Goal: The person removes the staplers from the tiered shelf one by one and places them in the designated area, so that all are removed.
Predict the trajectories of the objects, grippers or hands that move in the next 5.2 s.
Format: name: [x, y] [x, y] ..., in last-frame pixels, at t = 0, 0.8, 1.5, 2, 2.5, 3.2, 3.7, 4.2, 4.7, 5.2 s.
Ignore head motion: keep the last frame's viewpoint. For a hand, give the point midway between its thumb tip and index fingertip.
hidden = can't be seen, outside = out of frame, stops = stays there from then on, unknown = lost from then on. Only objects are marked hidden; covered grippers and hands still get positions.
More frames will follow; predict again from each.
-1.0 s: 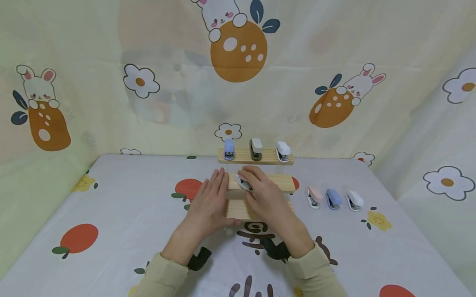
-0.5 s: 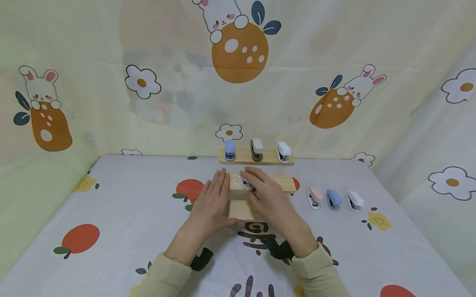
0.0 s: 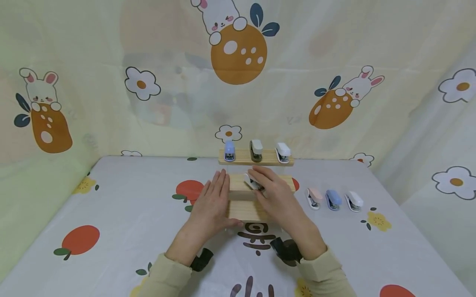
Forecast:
pink mini stapler: [254, 182] [269, 183] [291, 186] [310, 187] [321, 195] [324, 206] [324, 211] [321, 216] [319, 219] [320, 219]
right hand: [258, 180] [274, 180] [297, 182] [313, 183] [322, 189] [325, 199] [324, 206] [321, 212] [320, 218] [321, 219]

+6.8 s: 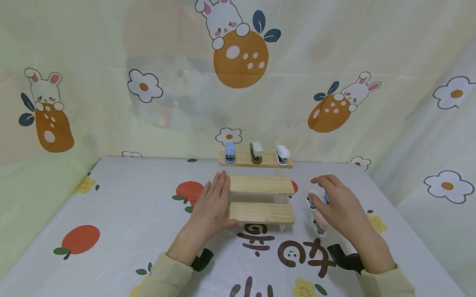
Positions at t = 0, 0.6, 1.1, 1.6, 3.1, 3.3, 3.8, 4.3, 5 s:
white mini stapler: [283, 154] [283, 154] [283, 154] [282, 154] [280, 155] [280, 155] [283, 156] [290, 158] [300, 167]
right hand: [316, 189] [303, 169] [293, 158] [287, 155] [283, 154] [283, 154] [285, 154] [291, 156] [300, 165]

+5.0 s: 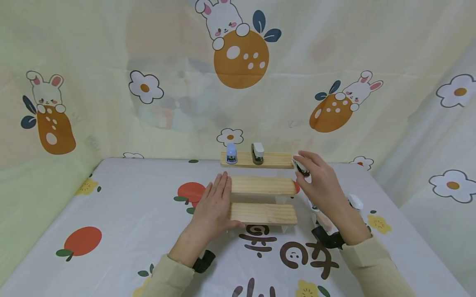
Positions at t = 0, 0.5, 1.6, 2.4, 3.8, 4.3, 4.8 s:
white mini stapler: [301, 167] [309, 175] [332, 191] [346, 202] [340, 218] [340, 222] [339, 222]
right hand: [302, 165] [309, 172] [331, 188] [343, 198] [338, 217] stops

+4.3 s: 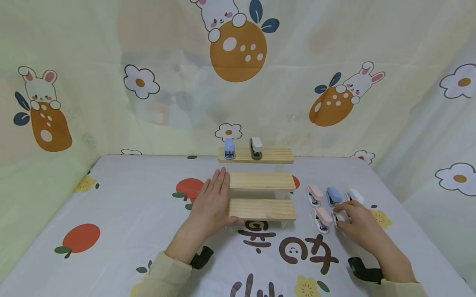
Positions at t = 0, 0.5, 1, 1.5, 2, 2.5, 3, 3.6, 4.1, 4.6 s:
right hand: [340, 217] [340, 215] [340, 205] [332, 189] [319, 179] [304, 167] [288, 158] [270, 150] [259, 149] [257, 149]

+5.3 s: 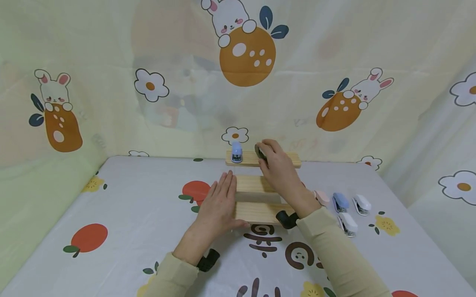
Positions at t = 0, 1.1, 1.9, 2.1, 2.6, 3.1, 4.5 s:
olive green and gray mini stapler: [261, 152] [265, 150] [279, 157] [283, 160] [295, 165] [306, 173] [337, 189]
right hand: [265, 152] [270, 149] [284, 156] [287, 159] [298, 163] [310, 172] [341, 189]

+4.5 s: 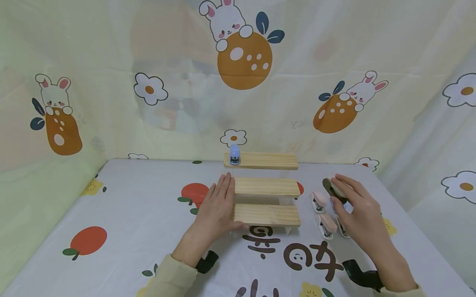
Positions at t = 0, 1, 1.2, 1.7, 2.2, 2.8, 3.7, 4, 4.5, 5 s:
olive green and gray mini stapler: [334, 190] [370, 200] [372, 204] [372, 216] [372, 221] [369, 224] [367, 227] [367, 227] hidden hidden
right hand: [337, 189] [369, 196] [372, 201] [370, 213] [370, 218] [371, 220] [370, 206] [363, 198] [343, 180] [317, 171]

